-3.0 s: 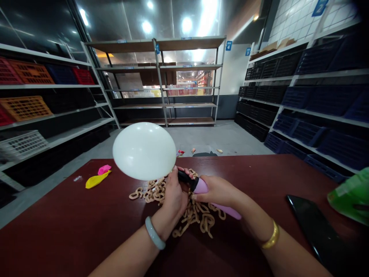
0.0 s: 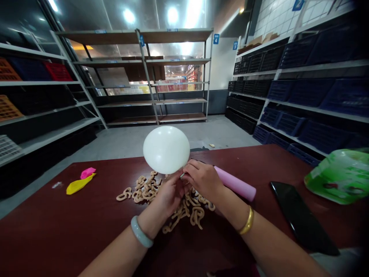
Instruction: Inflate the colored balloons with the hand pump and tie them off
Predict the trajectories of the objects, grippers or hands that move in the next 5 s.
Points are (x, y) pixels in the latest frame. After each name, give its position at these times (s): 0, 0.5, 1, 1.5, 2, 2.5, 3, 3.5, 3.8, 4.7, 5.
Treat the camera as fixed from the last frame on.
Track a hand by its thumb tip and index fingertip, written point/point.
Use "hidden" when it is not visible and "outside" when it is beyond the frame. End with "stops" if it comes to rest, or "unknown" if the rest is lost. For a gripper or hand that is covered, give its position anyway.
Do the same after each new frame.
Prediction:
pale mint-white inflated balloon: (167, 149) (154, 147) (151, 151) (157, 155) (105, 131) (94, 144) (104, 144) (139, 133) (143, 133) (137, 143) (143, 136)
tangled tan rope: (186, 203) (186, 203) (186, 203) (186, 203) (186, 203) (167, 201) (152, 203) (160, 200) (164, 200) (154, 202) (155, 205)
left hand: (185, 169)/(187, 163) (177, 164)/(181, 159) (181, 168)/(180, 162) (186, 173)/(181, 165) (140, 153)/(140, 156) (131, 154)/(132, 155) (130, 155)/(131, 158) (148, 157)/(149, 158) (152, 157)/(152, 163) (154, 164)/(150, 163) (158, 164)/(153, 162)
right hand: (183, 176)/(183, 174) (183, 171)/(184, 173) (181, 172)/(186, 175) (184, 168)/(186, 170) (178, 172)/(176, 172) (159, 182)/(158, 183) (161, 150)/(164, 153) (153, 165)/(156, 171) (154, 166)/(156, 171) (143, 159)/(150, 166) (148, 163)/(147, 167)

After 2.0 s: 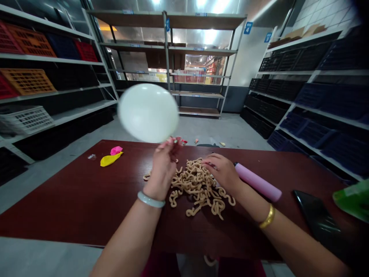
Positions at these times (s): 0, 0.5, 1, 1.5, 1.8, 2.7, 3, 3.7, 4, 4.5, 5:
pale mint-white inflated balloon: (148, 113) (132, 124) (139, 125) (172, 120) (174, 120) (168, 129) (176, 123) (192, 126) (196, 132) (198, 134) (195, 128)
tangled tan rope: (194, 183) (192, 187) (192, 185) (194, 184) (195, 185) (191, 185) (193, 187) (195, 185) (196, 187) (200, 188) (200, 189)
left hand: (174, 139)/(173, 141) (160, 139)/(161, 140) (160, 140)/(160, 143) (178, 144)/(177, 145) (179, 145)/(178, 151) (182, 151)/(177, 150) (187, 152)/(183, 149) (186, 147)/(184, 154) (192, 152)/(192, 154) (194, 156)/(197, 156) (196, 154)/(199, 154)
right hand: (204, 163)/(200, 162) (181, 169)/(180, 169) (193, 139)/(195, 142) (181, 152)/(183, 158) (181, 153)/(181, 158) (176, 145)/(180, 153) (178, 150)/(175, 153) (190, 153)/(191, 154) (192, 157)/(187, 159) (199, 157)/(197, 157) (201, 155)/(199, 156)

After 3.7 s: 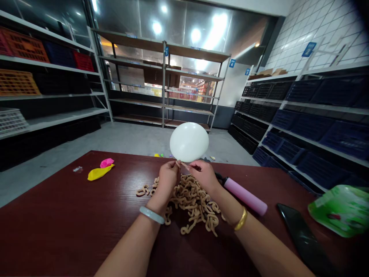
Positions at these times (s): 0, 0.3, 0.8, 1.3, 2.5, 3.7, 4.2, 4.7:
pale mint-white inflated balloon: (189, 142) (193, 147) (194, 149) (192, 144) (194, 143) (196, 143) (195, 144) (197, 146)
tangled tan rope: (191, 199) (193, 202) (197, 203) stops
left hand: (183, 162)/(181, 168) (189, 166)/(189, 169) (191, 170)/(193, 170) (193, 169)/(195, 168) (196, 170)/(197, 171) stops
right hand: (187, 167)/(188, 168) (190, 171)/(184, 173) (195, 171)/(194, 171) (197, 170)/(195, 170) (200, 169)/(200, 170) stops

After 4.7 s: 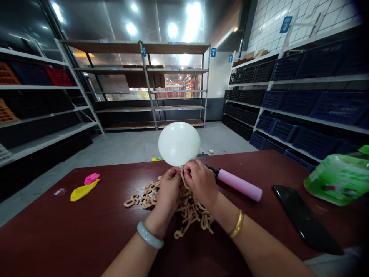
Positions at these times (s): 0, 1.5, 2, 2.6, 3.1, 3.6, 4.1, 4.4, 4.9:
left hand: (184, 169)/(184, 171) (184, 169)/(185, 173) (183, 169)/(183, 171) (182, 170)/(183, 171) (183, 171)/(184, 173) (181, 167)/(181, 170) (193, 171)/(189, 180) (189, 169)/(187, 174) (187, 171)/(188, 173)
right hand: (186, 168)/(185, 170) (187, 169)/(187, 173) (187, 167)/(185, 167) (185, 169)/(185, 171) (187, 167)/(186, 170) (189, 166)/(185, 165) (201, 160)/(197, 160) (196, 160)/(192, 161) (183, 167)/(185, 167)

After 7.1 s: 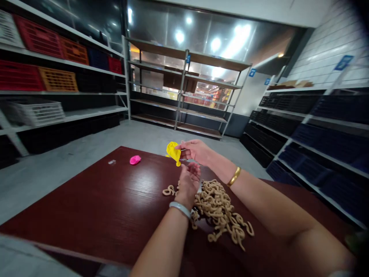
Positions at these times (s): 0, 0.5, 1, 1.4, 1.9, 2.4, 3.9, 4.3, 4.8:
pink hand pump with black nozzle: (268, 204) (268, 204) (268, 204) (262, 201) (257, 191) (273, 196) (244, 199) stops
yellow uninflated balloon: (174, 152) (216, 161) (216, 167) (198, 165) (207, 170) (225, 174) (206, 167) (208, 168) (204, 164)
left hand: (185, 163)/(193, 163) (219, 171)/(217, 171) (212, 169)/(214, 168) (197, 163)/(200, 162) (209, 169)/(213, 166) (228, 176)/(232, 175) (203, 164)/(207, 163) (213, 167)/(214, 167) (214, 167)/(211, 164)
right hand: (180, 143)/(177, 149) (220, 157)/(217, 159) (226, 166)/(221, 165) (255, 204)/(255, 197) (237, 193)/(233, 183) (253, 182)/(237, 183) (231, 207)/(230, 198) (231, 206)/(230, 197) (232, 204)/(231, 193)

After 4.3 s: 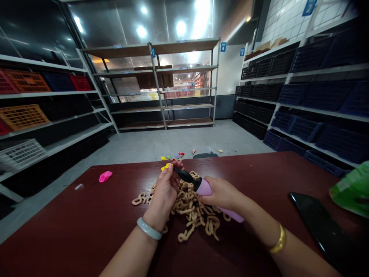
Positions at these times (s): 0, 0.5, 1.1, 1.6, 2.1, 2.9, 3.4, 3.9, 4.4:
left hand: (173, 164)/(175, 163) (173, 163)/(171, 161) (176, 165)/(177, 165) (173, 165)/(174, 164) (173, 165)/(175, 163) (179, 167)/(179, 163) (169, 163)/(173, 157) (167, 164)/(171, 157) (180, 167)/(178, 168)

